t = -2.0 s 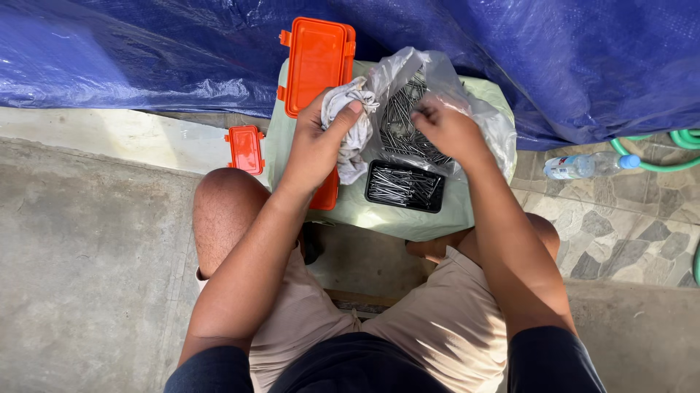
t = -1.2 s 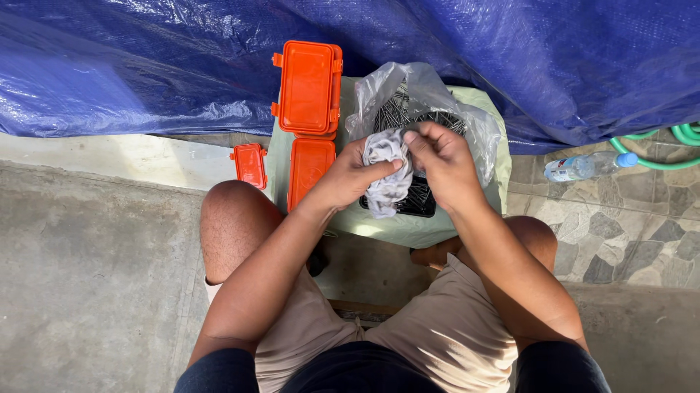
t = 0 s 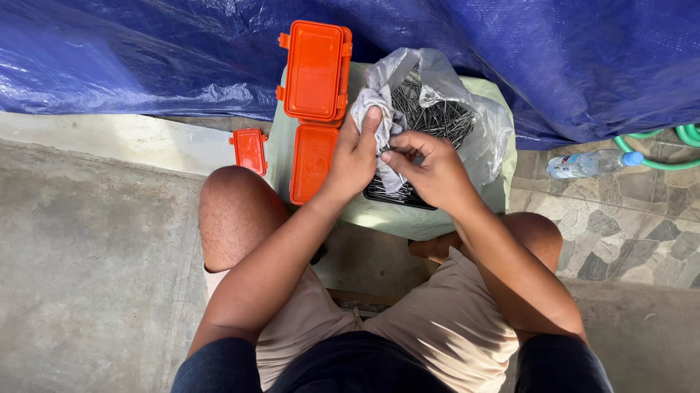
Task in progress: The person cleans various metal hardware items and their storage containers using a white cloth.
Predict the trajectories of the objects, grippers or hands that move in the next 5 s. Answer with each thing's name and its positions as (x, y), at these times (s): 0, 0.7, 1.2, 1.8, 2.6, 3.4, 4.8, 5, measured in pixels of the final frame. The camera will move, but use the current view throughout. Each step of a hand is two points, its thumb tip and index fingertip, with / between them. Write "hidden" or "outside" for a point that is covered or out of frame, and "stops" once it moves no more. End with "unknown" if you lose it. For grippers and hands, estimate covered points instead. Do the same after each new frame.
white cloth: (377, 126) (363, 121) (351, 120) (347, 118) (351, 120) (389, 145) (385, 155) (385, 147)
metal nail: (388, 151) (419, 142) hidden hidden hidden hidden hidden hidden
metal nail: hidden hidden hidden hidden hidden (391, 120) (376, 123) (378, 124)
left hand: (376, 116)/(377, 96) (348, 101)/(365, 105) (336, 94)/(348, 79) (333, 96)/(339, 83) (336, 102)/(341, 93) (406, 145)/(402, 122) (400, 141)/(399, 135) (401, 151)/(399, 142)
right hand: (386, 161)/(386, 154) (426, 155)/(435, 144) (411, 206)/(412, 191) (427, 139)/(423, 137) (414, 147)/(411, 140) (413, 140)/(418, 120) (402, 153)/(403, 138) (418, 146)/(414, 134)

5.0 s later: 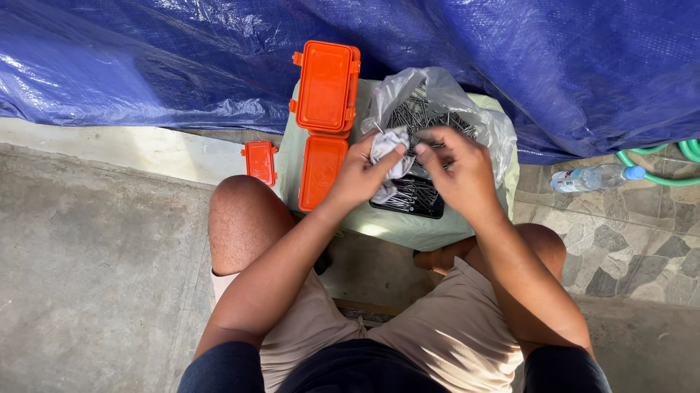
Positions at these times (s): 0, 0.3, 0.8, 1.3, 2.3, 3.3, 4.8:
white cloth: (390, 156) (405, 175) (388, 173) (383, 169) (325, 127) (369, 162) (374, 148)
metal nail: (384, 134) (405, 155) (434, 141) (399, 158) hidden hidden hidden
metal nail: hidden hidden hidden hidden hidden (410, 149) (385, 158)
left hand: (406, 160)/(404, 151) (421, 186)/(414, 174) (385, 151)/(394, 154) (380, 147)/(389, 150) (310, 104)/(318, 109) (374, 140)/(376, 134) (370, 146)/(374, 146)
right hand: (422, 154)/(418, 143) (432, 143)/(429, 147) (458, 131)/(458, 135) (412, 162)/(415, 179) (421, 146)/(420, 140) (417, 145)/(413, 140) (389, 172)/(388, 173)

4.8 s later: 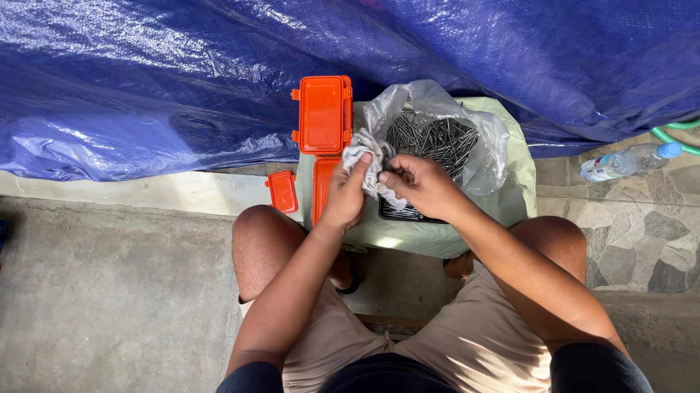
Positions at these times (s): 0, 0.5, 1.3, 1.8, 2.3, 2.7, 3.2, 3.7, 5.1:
white cloth: (372, 164) (384, 183) (359, 163) (336, 156) (335, 154) (338, 154) (340, 158) (380, 173) (390, 181)
metal nail: (382, 171) (391, 160) (392, 173) hidden hidden hidden hidden hidden hidden
metal nail: hidden hidden hidden hidden hidden hidden (421, 148) (380, 151) (391, 153)
left hand: (367, 162)/(371, 162) (394, 179)/(389, 155) (357, 147)/(358, 144) (325, 134)/(329, 138) (323, 133)/(327, 137) (326, 134)/(332, 139) (332, 137)/(337, 141) (392, 173)/(384, 145) (401, 180)/(400, 176)
right hand: (387, 184)/(387, 185) (405, 181)/(403, 171) (407, 190)/(404, 184) (414, 210)/(411, 202) (421, 154)/(420, 150) (402, 168)/(408, 163) (419, 139)/(426, 145) (395, 164)/(399, 155) (404, 162)/(398, 154)

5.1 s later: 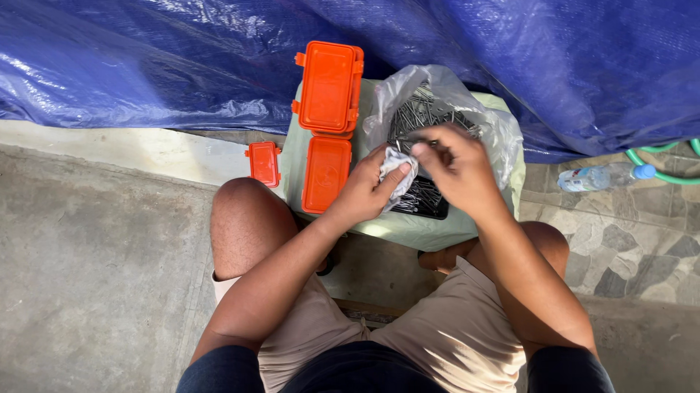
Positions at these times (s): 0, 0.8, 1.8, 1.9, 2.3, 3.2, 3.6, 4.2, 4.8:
white cloth: (398, 170) (399, 175) (371, 146) (367, 145) (366, 144) (364, 144) (365, 146) (365, 146) (371, 145)
metal nail: (406, 141) (435, 159) hidden hidden hidden hidden hidden hidden hidden
left hand: (411, 171)/(409, 166) (392, 163)/(397, 152) (357, 130)/(364, 127) (354, 130)/(362, 126) (353, 130)/(358, 123) (357, 134)/(360, 128) (359, 134)/(363, 130) (359, 132)/(363, 128) (365, 132)/(367, 130)
right hand: (419, 152)/(413, 142) (429, 168)/(430, 166) (424, 210)/(421, 198) (427, 196)/(423, 187) (439, 154)/(436, 149) (438, 165)/(436, 156) (439, 170)/(435, 162) (436, 148)/(442, 143) (436, 130)/(444, 136)

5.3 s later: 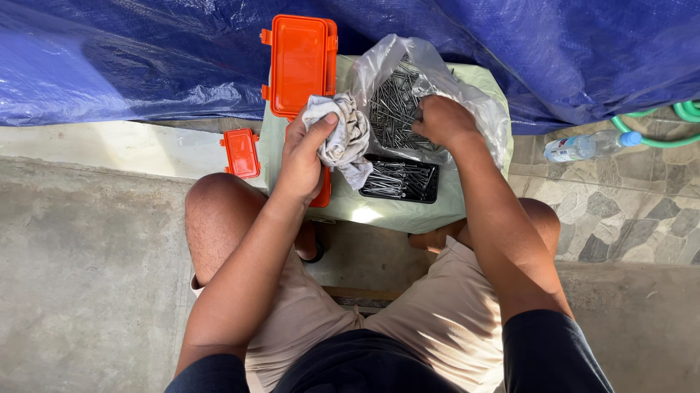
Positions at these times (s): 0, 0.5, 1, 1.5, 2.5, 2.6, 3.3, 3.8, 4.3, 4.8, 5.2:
white cloth: (343, 135) (346, 135) (379, 150) (370, 154) (368, 142) (368, 145) (316, 114) (326, 123) (335, 130) stops
metal nail: hidden (403, 130) (402, 139) (400, 151) (388, 157) (387, 157) hidden hidden hidden hidden hidden
left hand: (338, 121)/(339, 120) (342, 122)/(343, 118) (384, 136)/(385, 125) (383, 153)/(382, 154) (378, 140)/(374, 129) (372, 135)/(366, 123) (294, 95)/(302, 89) (307, 101)/(312, 97) (321, 109)/(324, 104) (328, 110)/(331, 105) (324, 107)/(331, 103)
right hand: (416, 133)/(423, 129) (421, 136)/(417, 135) (396, 151)/(395, 152) (411, 140)/(406, 138) (386, 167)/(391, 162) (387, 171)/(390, 163) (427, 175)/(412, 147) (413, 175)/(411, 161) (422, 101)/(425, 98) (436, 129)/(428, 119) (428, 119)/(426, 117)

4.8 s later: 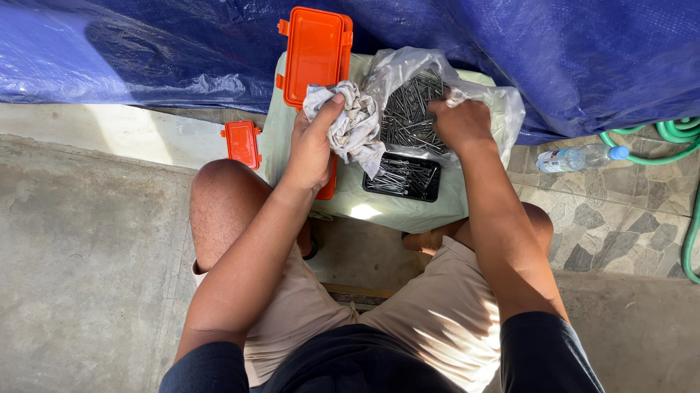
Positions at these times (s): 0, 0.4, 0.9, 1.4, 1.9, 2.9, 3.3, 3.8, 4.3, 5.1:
white cloth: (350, 122) (352, 124) (398, 136) (369, 110) (393, 168) (212, 120) (218, 123) (335, 243) (368, 197) (367, 215)
orange lid with latches: (314, 58) (314, 58) (314, 58) (314, 58) (314, 58) (314, 58) (312, 57) (406, 189) (405, 184) (402, 184)
metal nail: hidden hidden hidden (415, 107) (417, 126) hidden hidden hidden hidden hidden
left hand: (344, 99)/(347, 95) (341, 97)/(347, 94) (402, 132)/(398, 104) (350, 103)/(361, 98) (405, 168)/(409, 155) (187, 130)/(192, 105) (209, 128)/(212, 105) (355, 226)/(343, 210) (383, 196)/(367, 181) (370, 194)/(366, 206)
right hand: (440, 130)/(432, 120) (433, 120)/(430, 118) (411, 144)/(411, 131) (435, 146)/(432, 141) (418, 142)/(421, 114) (373, 167)/(377, 153) (301, 111)/(297, 105) (447, 204)/(443, 204) (439, 187)/(446, 182) (439, 181)/(441, 173)

